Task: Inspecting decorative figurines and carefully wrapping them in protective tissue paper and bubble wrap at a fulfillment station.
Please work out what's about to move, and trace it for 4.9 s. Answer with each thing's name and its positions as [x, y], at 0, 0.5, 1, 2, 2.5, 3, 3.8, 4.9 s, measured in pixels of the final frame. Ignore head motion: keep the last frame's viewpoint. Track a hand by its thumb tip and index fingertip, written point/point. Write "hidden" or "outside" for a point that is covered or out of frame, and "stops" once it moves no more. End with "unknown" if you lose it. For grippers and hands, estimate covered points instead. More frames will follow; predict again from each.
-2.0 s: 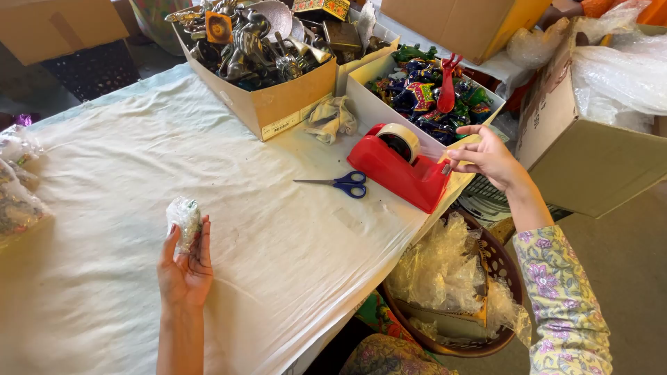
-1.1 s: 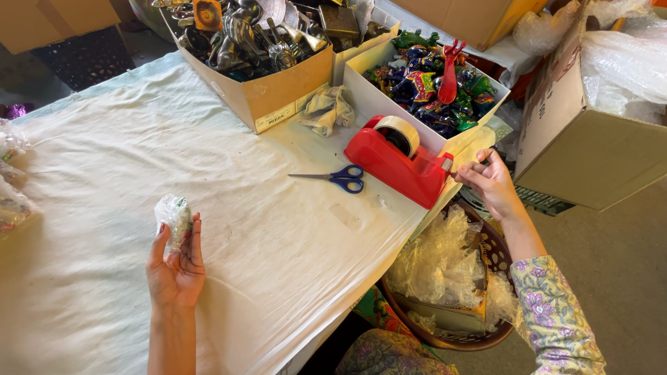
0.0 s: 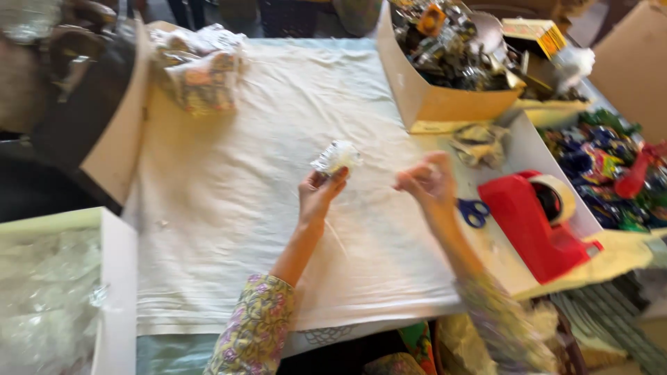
bubble-wrapped green figurine: [336, 158] [334, 161] [335, 159] [333, 158] [335, 158] [335, 157] [326, 162] [314, 153]
left hand: [342, 171]/[339, 163] [343, 171]/[339, 163] [343, 170]/[340, 163] [339, 170]/[336, 162] [340, 173]/[336, 160] [338, 172]/[338, 161] [330, 166]/[327, 168] [300, 151]/[314, 147]
right hand: [403, 177]/[422, 162] [349, 163]/[366, 155] [352, 162]/[370, 156] [348, 166]/[367, 161] [349, 165]/[367, 160] [349, 166]/[366, 160] [337, 170]/[359, 165] [352, 166]/[364, 167]

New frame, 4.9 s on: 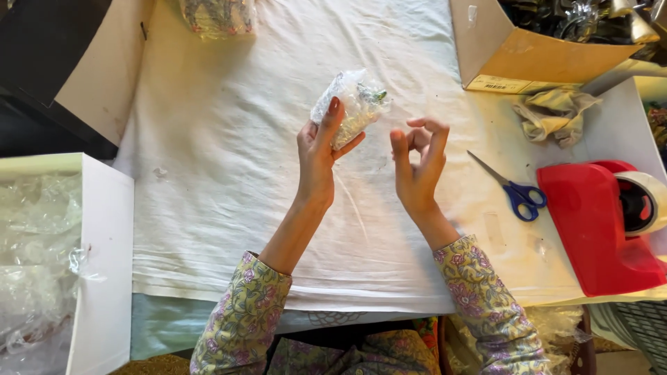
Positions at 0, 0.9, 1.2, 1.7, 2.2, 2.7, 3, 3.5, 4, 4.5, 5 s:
bubble-wrapped green figurine: [349, 106] [337, 107] [289, 88] [373, 129] [377, 137] [380, 129] [373, 114] [375, 118] [376, 124] stops
left hand: [330, 104]/[351, 97] [324, 106]/[334, 100] [267, 92]/[288, 77] [354, 138]/[344, 84] [362, 134]/[360, 115] [364, 133]/[359, 113] [352, 117]/[350, 100] [360, 128]/[364, 115] [367, 138]/[362, 114] [366, 141]/[362, 115] [363, 143]/[362, 139]
right hand: [397, 130]/[413, 132] [325, 194]/[358, 108] [372, 145]/[378, 117] [392, 135]/[390, 120] [388, 137]/[376, 130] [400, 132]/[392, 109] [385, 138]/[380, 117] [394, 134]/[385, 123] [388, 137]/[382, 126] [388, 138]/[381, 127] [388, 138]/[379, 131]

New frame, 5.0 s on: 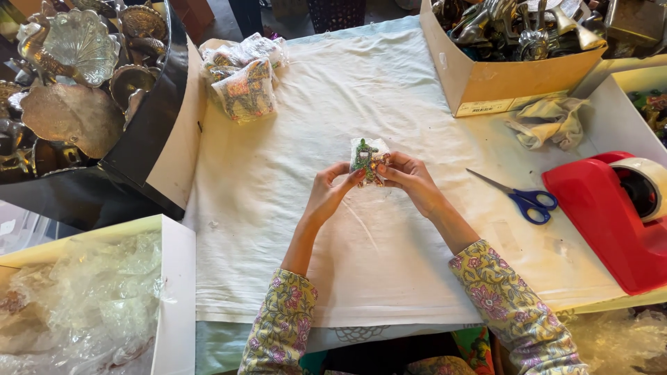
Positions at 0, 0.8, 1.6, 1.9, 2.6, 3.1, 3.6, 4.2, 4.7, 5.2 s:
bubble-wrapped green figurine: [369, 160] [369, 161] [368, 165] [333, 142] [228, 88] [231, 53] [237, 54] [237, 56] [230, 54] [230, 54]
left hand: [363, 174]/[363, 172] [367, 173]/[364, 166] [367, 179]/[362, 171] [325, 157]/[332, 146] [225, 96]/[213, 88] [227, 55]/[214, 48] [238, 44]/[224, 40] [233, 39]/[212, 38] [348, 149]/[322, 125] outside/[456, 347]
right hand: [382, 166]/[374, 162] [382, 166]/[376, 162] [386, 161]/[377, 164] [404, 146]/[378, 147] [383, 156]/[375, 155] [362, 167]/[358, 162] [358, 164]/[354, 160] [354, 163]/[351, 159] [376, 141]/[367, 142] [383, 159]/[372, 162]

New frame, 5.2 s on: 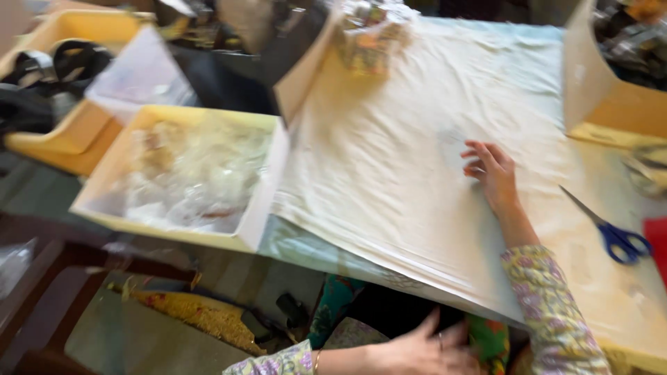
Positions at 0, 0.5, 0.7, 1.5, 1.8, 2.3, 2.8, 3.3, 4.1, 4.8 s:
left hand: [474, 372]/[484, 323] [454, 176]/[448, 139] [452, 183]/[446, 149] [464, 182]/[461, 152] [484, 184]/[478, 154] [476, 192]/[477, 158] [474, 192]/[474, 161] [467, 194]/[467, 163] stops
right hand: [482, 141]/[469, 141] [448, 247]/[445, 217] [472, 296]/[470, 257] outside outside outside outside outside outside outside

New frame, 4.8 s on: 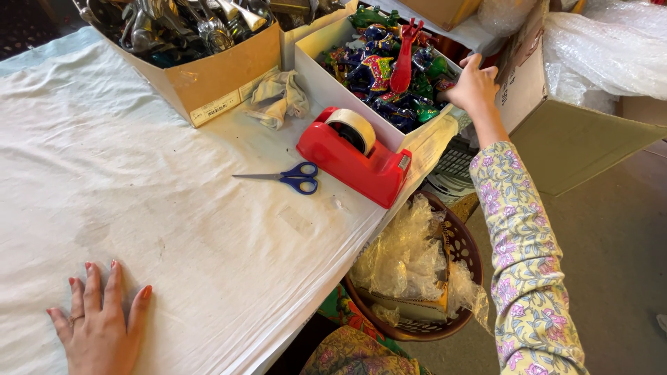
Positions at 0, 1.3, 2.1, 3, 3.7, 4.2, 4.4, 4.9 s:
small painted camel figurine: hidden hidden [335, 20] [120, 239] [92, 281] [100, 284] [87, 292] hidden
off-white cloth rag: [277, 99] [277, 99] [277, 99] [277, 99] [277, 99] [246, 101] [160, 164] [90, 265]
left hand: [148, 293]/[112, 264] [142, 298]/[106, 268] [160, 287]/[122, 262] [147, 283]/[69, 259] [119, 281]/[102, 264] [116, 277]/[110, 266] [94, 278]/[92, 271] [80, 286]/[33, 270]
right hand: [438, 98]/[467, 63] [398, 45]/[399, 31] [346, 5]/[354, 0] [156, 194]/[153, 192] [208, 122]/[212, 97] [247, 110]/[235, 108] [179, 143]/[166, 134] [131, 206]/[110, 197]

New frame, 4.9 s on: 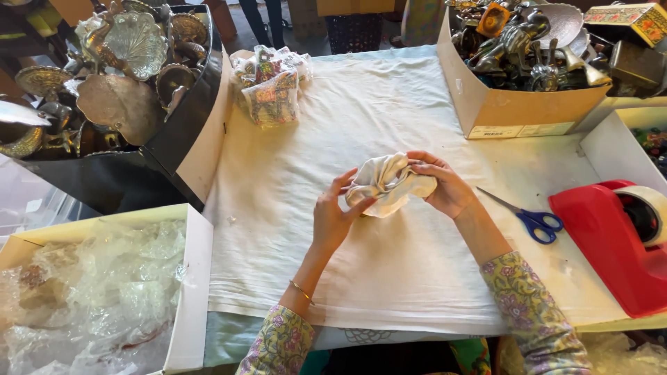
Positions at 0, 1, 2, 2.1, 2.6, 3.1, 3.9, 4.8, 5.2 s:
off-white cloth rag: [389, 184] [369, 192] [384, 153] [390, 142] [372, 130] [362, 142] [364, 145] [367, 164] [369, 169]
left hand: [369, 194]/[356, 169] [347, 155]/[354, 149] [335, 157]/[329, 152] [338, 142]/[332, 144] [316, 134]/[320, 128] [313, 142]/[301, 134] [350, 154]/[302, 112] [372, 176]/[369, 170] [374, 189]/[372, 172]
right hand: [416, 167]/[407, 154] [403, 170]/[382, 184] [442, 119]/[440, 127] [451, 99]/[451, 105] [415, 107]/[410, 96] [420, 109]/[429, 97] [376, 159]/[389, 91] [381, 142]/[415, 114] [368, 191]/[349, 149]

